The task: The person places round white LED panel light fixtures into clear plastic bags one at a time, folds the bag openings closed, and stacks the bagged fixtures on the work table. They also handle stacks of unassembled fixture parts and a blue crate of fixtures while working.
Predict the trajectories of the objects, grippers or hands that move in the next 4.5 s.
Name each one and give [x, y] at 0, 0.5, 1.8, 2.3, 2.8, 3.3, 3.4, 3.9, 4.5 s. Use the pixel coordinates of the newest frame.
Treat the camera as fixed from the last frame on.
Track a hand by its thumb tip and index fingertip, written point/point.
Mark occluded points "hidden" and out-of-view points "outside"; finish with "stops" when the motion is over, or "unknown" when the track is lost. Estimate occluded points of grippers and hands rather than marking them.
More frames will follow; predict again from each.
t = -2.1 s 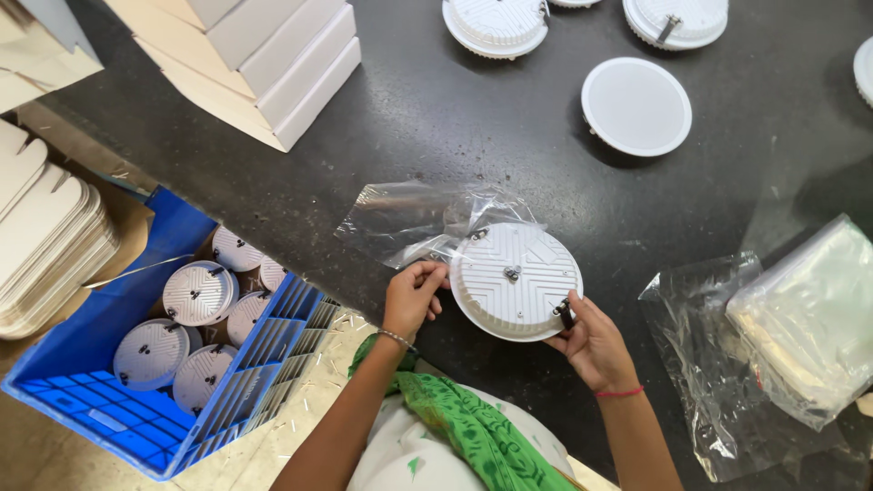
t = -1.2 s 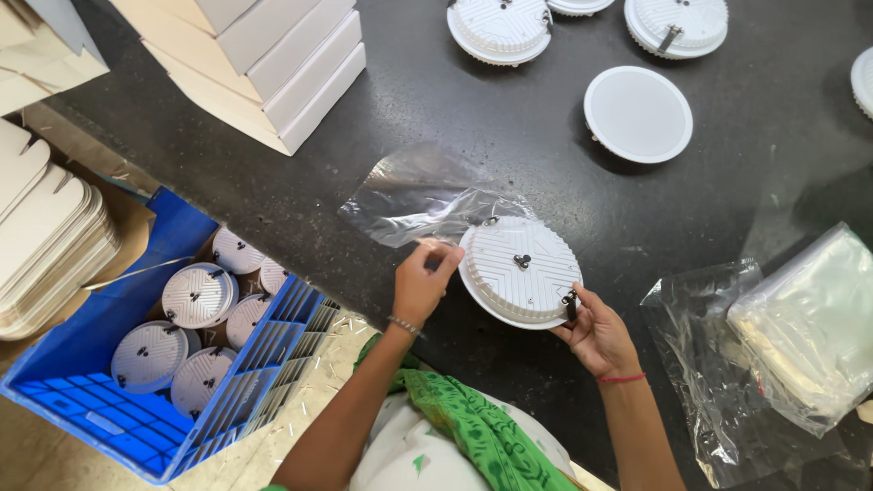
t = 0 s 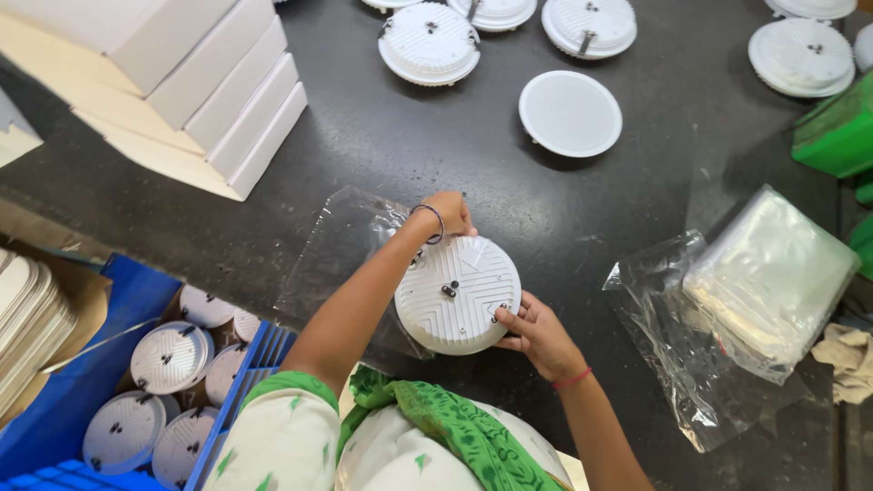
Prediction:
round white LED panel light: [457, 293] [493, 281] [467, 241] [466, 244] [478, 252] [492, 353] [496, 353] [498, 365] [493, 369]
clear plastic bag: [352, 266] [489, 252] [480, 252] [469, 262] [489, 254] [500, 333] [502, 335] [505, 350] [498, 355]
left hand: [482, 233]/[471, 230] [582, 321]/[575, 310] [447, 307]/[452, 288] [399, 312]/[420, 271] [475, 277]/[485, 275] [482, 265]/[495, 270] [492, 270]/[501, 268] [520, 284]/[516, 274] [513, 315]/[504, 296]
right hand: [501, 309]/[493, 294] [533, 326]/[533, 307] [486, 341]/[476, 322] [512, 347]/[504, 341] [596, 315]/[587, 308] [537, 304]/[517, 295] [534, 308]/[514, 297] [515, 318]/[511, 307] [519, 314]/[512, 316]

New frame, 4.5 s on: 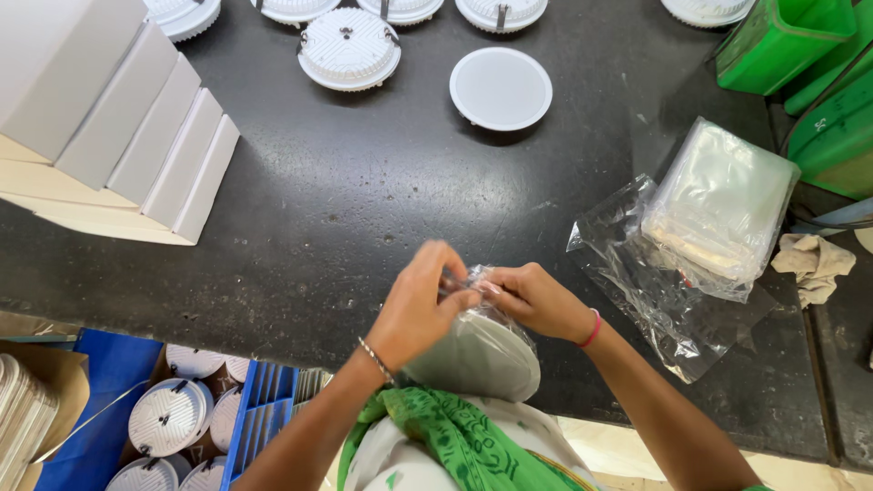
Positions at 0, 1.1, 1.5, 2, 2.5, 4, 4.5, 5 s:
round white LED panel light: [475, 349] [592, 168] [625, 106] stops
clear plastic bag: [476, 334] [594, 163] [625, 107] stops
clear plastic bag: [647, 281] [647, 281] [647, 281] [628, 271] [663, 257] [360, 255] [380, 237] [364, 243]
left hand: [477, 293]/[464, 276] [384, 274]/[372, 237] [441, 292]/[440, 262] [636, 389]/[666, 347] [662, 301]/[666, 299] [415, 316]/[389, 276] [401, 299]/[386, 301] [434, 291]/[415, 297]
right hand: [487, 290]/[482, 294] [623, 181]/[625, 188] [593, 228]/[602, 217] [692, 312]/[708, 311] [716, 323]/[730, 308] [432, 266]/[430, 261] [439, 252]/[441, 248] [433, 283]/[437, 282]

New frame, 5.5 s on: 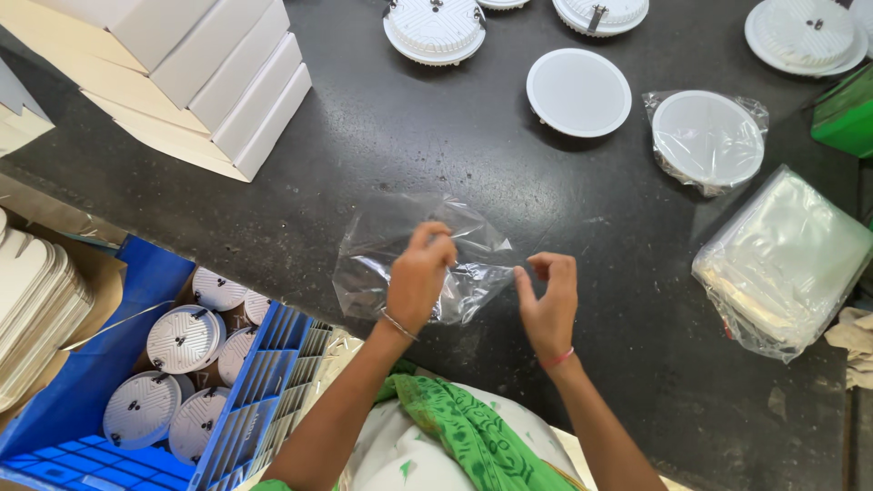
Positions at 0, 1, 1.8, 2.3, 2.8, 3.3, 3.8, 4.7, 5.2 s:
round white LED panel light: [578, 93] [578, 93] [582, 79] [581, 244] [540, 250] [497, 243] [459, 204] [462, 185] [490, 326]
clear plastic bag: [416, 259] [397, 194] [423, 166] [444, 182] [427, 190] [422, 181] [421, 168] [457, 167] [494, 300]
left hand: [446, 255]/[443, 255] [419, 272]/[434, 227] [448, 208]/[477, 168] [498, 225]/[524, 179] [499, 256]/[530, 209] [476, 256]/[498, 214] [484, 269]/[490, 192] [416, 174]/[412, 178] [468, 263]/[463, 211]
right hand: [517, 273]/[527, 266] [432, 256]/[434, 208] [576, 100]/[580, 78] [661, 255]/[643, 250] [576, 296]/[574, 271] [526, 286]/[519, 271] [488, 241]/[479, 229] [559, 202]/[550, 194] [520, 272]/[500, 280]

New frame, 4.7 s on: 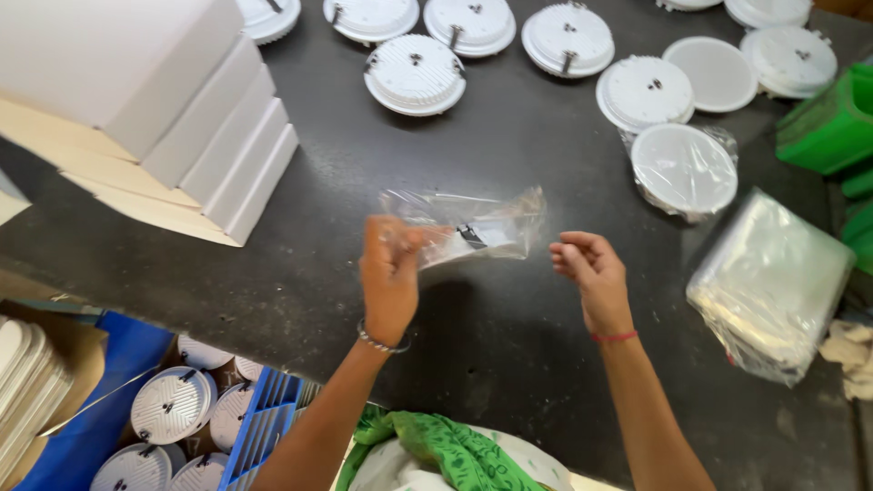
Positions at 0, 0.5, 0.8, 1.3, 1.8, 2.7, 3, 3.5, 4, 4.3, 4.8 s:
round white LED panel light: [464, 239] [514, 382] [509, 388] [509, 394] [524, 404] [505, 410] [514, 409] [525, 404] [538, 388] [688, 162] [695, 162]
clear plastic bag: [461, 228] [510, 360] [507, 374] [506, 383] [521, 389] [502, 398] [511, 400] [521, 398] [533, 383] [684, 162] [701, 164]
left hand: [419, 235]/[415, 238] [486, 330]/[473, 273] [501, 323]/[496, 306] [483, 363]/[480, 319] [522, 345]/[513, 321] [507, 364]/[510, 316] [505, 357]/[513, 348] [496, 394]/[526, 358] [506, 356]/[502, 302] [424, 315]/[400, 264] [396, 311]/[375, 270]
right hand: [559, 247]/[549, 239] [529, 321]/[509, 329] [529, 338]/[504, 335] [533, 363]/[504, 341] [518, 349]/[504, 339] [514, 350]/[502, 356] [518, 349]/[509, 358] [522, 350]/[511, 354] [545, 352]/[529, 323] [689, 207]/[707, 165] [655, 194]/[667, 159]

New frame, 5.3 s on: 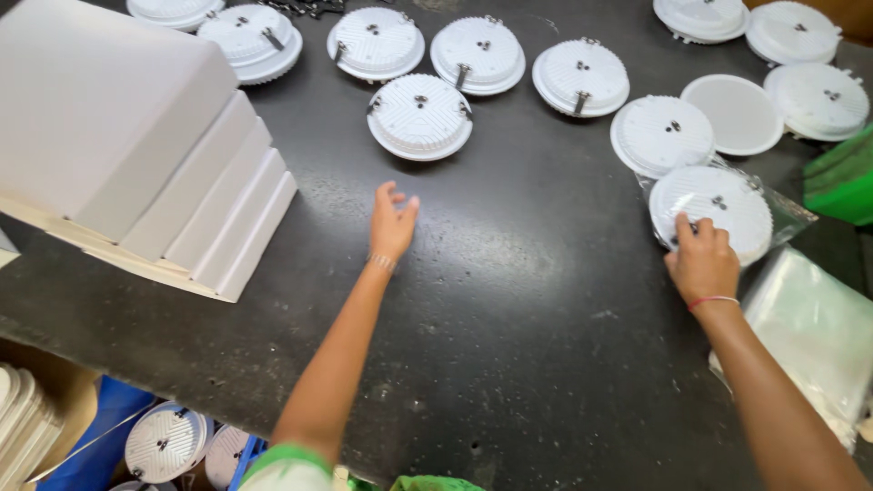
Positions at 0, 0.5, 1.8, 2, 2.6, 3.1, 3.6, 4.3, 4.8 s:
round white LED panel light: [709, 214] [699, 258] [695, 265] stops
round white LED panel light: [419, 116] [420, 116] [575, 288] [569, 292] [579, 293] stops
round white LED panel light: hidden hidden [439, 322] [452, 335] stops
clear plastic bag: [716, 214] [699, 252] [696, 261] stops
left hand: [419, 191]/[391, 171] [399, 133]/[366, 112] [393, 350]/[364, 311] [408, 354]/[384, 315] [702, 473]/[725, 443] [736, 462]/[758, 443] [742, 436]/[763, 423] [770, 413]/[800, 395] [772, 394]/[796, 388]
right hand: [673, 254]/[679, 216] [670, 312]/[675, 268] [559, 329]/[558, 309] [596, 373]/[604, 354] [762, 394]/[765, 383] [748, 395]/[757, 379] [762, 389]/[768, 389] [800, 408]/[798, 402] [789, 456]/[793, 457]

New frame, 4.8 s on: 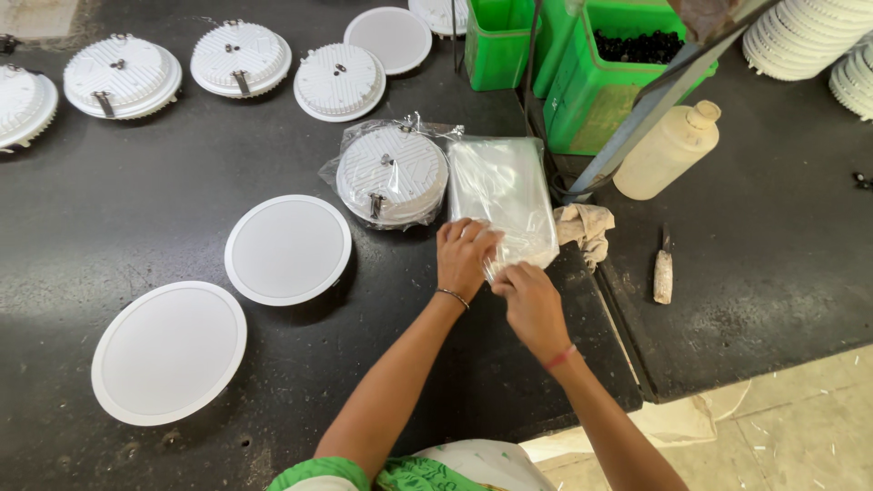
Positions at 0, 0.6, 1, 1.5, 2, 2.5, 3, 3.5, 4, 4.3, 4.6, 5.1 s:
round white LED panel light: [169, 352] [169, 352] [169, 352] [169, 352] [169, 352] [169, 352] [169, 352] [169, 352] [199, 330] [322, 339] [315, 370] [305, 371]
clear plastic bag: [507, 225] [541, 275] [646, 369] [444, 370] [229, 414] [131, 427] outside outside [9, 382] [96, 346] [180, 320] [141, 407]
left hand: [492, 245]/[499, 231] [493, 244]/[505, 231] [502, 280]/[506, 237] [390, 289]/[391, 278] [121, 350]/[125, 339] outside outside [27, 481]/outside [87, 460]/[53, 395] [171, 436]/[144, 368] [222, 425]/[195, 351] [250, 451]/[235, 381]
right hand: [499, 285]/[501, 285] [649, 342]/[644, 338] [798, 321]/[783, 320] [425, 301]/[426, 270] [263, 326]/[263, 313] [144, 319]/[140, 321] outside [160, 399]/[128, 365] [252, 331]/[245, 315] [363, 283]/[353, 282] [376, 319]/[364, 320] [364, 346]/[352, 346]

